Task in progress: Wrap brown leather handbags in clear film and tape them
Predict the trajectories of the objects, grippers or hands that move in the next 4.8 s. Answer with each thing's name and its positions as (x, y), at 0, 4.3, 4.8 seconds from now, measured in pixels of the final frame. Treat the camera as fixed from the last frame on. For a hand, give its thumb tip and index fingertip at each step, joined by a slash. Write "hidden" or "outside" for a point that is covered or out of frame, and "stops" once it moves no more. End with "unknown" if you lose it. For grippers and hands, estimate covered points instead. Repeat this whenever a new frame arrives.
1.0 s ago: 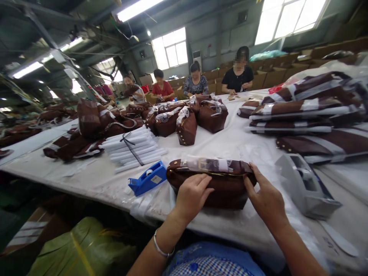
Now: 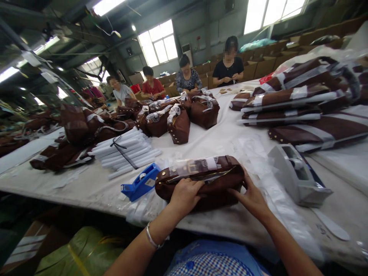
brown leather handbag: (201, 182) (17, 164) (17, 164)
left hand: (204, 195)/(203, 186) (116, 174)/(122, 170) (143, 188)/(146, 183)

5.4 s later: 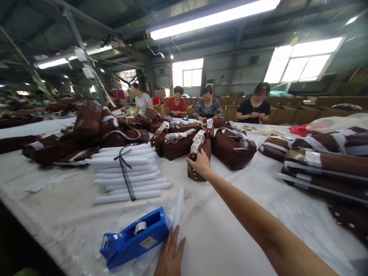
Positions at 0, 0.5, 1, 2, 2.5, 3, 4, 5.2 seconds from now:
brown leather handbag: (199, 157) (235, 183) outside outside outside outside outside outside
left hand: (171, 257)/(186, 240) (185, 255)/(184, 232) outside/(184, 255) outside outside outside outside outside
right hand: (187, 159)/(193, 153) (262, 151)/(250, 153) (301, 261)/(293, 263) outside outside outside outside outside

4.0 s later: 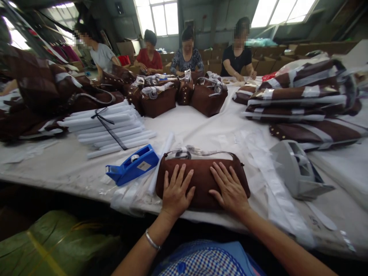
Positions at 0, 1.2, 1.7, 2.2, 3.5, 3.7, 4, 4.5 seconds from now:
brown leather handbag: (202, 180) (204, 180) (209, 186) (204, 182) (206, 178) (208, 178) (208, 180) (205, 179)
white foam roll: (162, 163) (162, 163) (162, 163) (162, 163) (162, 163) (162, 163) (162, 163) (169, 155)
left hand: (194, 185)/(193, 169) (190, 184)/(192, 171) (179, 183)/(181, 170) unknown
right hand: (215, 186)/(220, 165) (247, 183)/(245, 175) unknown

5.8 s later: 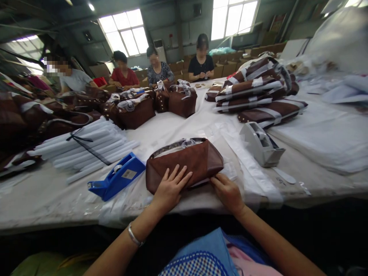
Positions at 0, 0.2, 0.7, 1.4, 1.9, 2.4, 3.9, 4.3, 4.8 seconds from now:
brown leather handbag: (184, 166) (183, 167) (184, 167) (174, 166) (168, 156) (161, 151) (191, 171) (196, 167) (198, 158)
white foam roll: (198, 184) (199, 182) (201, 176) (203, 167) (184, 155) (172, 151) hidden hidden hidden
clear film strip: hidden hidden hidden (226, 170) (217, 165) (221, 153) hidden (146, 125) (136, 136)
left hand: (182, 189)/(192, 173) (179, 188)/(193, 176) (190, 184)/(196, 169) (181, 183)/(187, 168) (167, 173)/(165, 157) (161, 170)/(151, 154) (199, 186)/(204, 180) (199, 194)/(203, 188) (139, 144)/(137, 144)
right hand: (215, 182)/(209, 179) (216, 187)/(205, 180) (215, 190)/(209, 183) (199, 183)/(196, 166) (220, 166)/(216, 156) (217, 142)/(216, 145) unknown

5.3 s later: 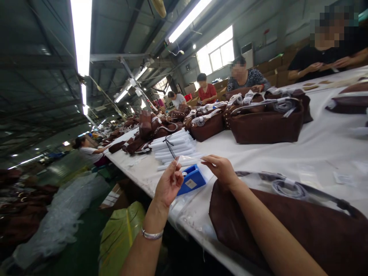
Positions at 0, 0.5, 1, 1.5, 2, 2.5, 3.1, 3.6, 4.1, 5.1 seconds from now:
brown leather handbag: (285, 226) (285, 226) (292, 237) (270, 226) (270, 227) (258, 214) (254, 210) (236, 182) (264, 217) (269, 212)
white foam roll: hidden hidden hidden hidden hidden (309, 266) (302, 252) (211, 200) (237, 231) (287, 257)
clear film strip: (189, 161) (215, 168) (235, 156) outside outside outside outside outside outside outside
left hand: (175, 162)/(175, 160) (209, 181)/(207, 170) (266, 249)/(271, 232) (275, 262)/(293, 251) outside/(297, 255) outside/(286, 240) (261, 250)/(264, 228) (227, 198)/(214, 180) (244, 219)/(256, 216) (255, 228)/(278, 224)
right hand: (203, 162)/(199, 160) (213, 150)/(212, 152) (235, 140)/(233, 139) outside outside outside (315, 269)/(308, 246) outside/(285, 258) outside/(282, 260) outside

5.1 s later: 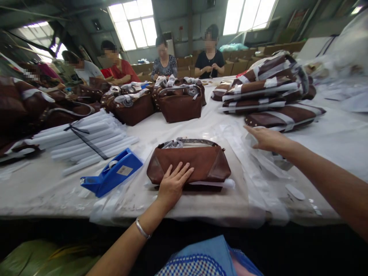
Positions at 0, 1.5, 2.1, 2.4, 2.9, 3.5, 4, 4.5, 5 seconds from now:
brown leather handbag: (189, 163) (184, 162) (181, 162) (180, 162) (182, 160) (183, 161) (183, 165) (180, 168) (177, 168)
white foam roll: (198, 184) (198, 178) (196, 177) (195, 176) (195, 177) (196, 177) (192, 184) (163, 192) (191, 186)
clear film strip: (259, 157) (268, 158) stops
left hand: (182, 178)/(193, 168) (186, 177)/(199, 167) (191, 179)/(197, 166) (186, 176)/(196, 167) (191, 177)/(197, 167) (190, 176)/(196, 167) (189, 183)/(197, 173) (194, 184)/(203, 171) (183, 183)/(198, 174)
right hand: (247, 133)/(247, 126) (220, 187)/(222, 184) (210, 185)/(216, 178) (212, 183)/(212, 179) (208, 179)/(202, 174) (203, 178)/(201, 175) (207, 170)/(199, 171) (206, 174)/(202, 175) (251, 158)/(246, 148)

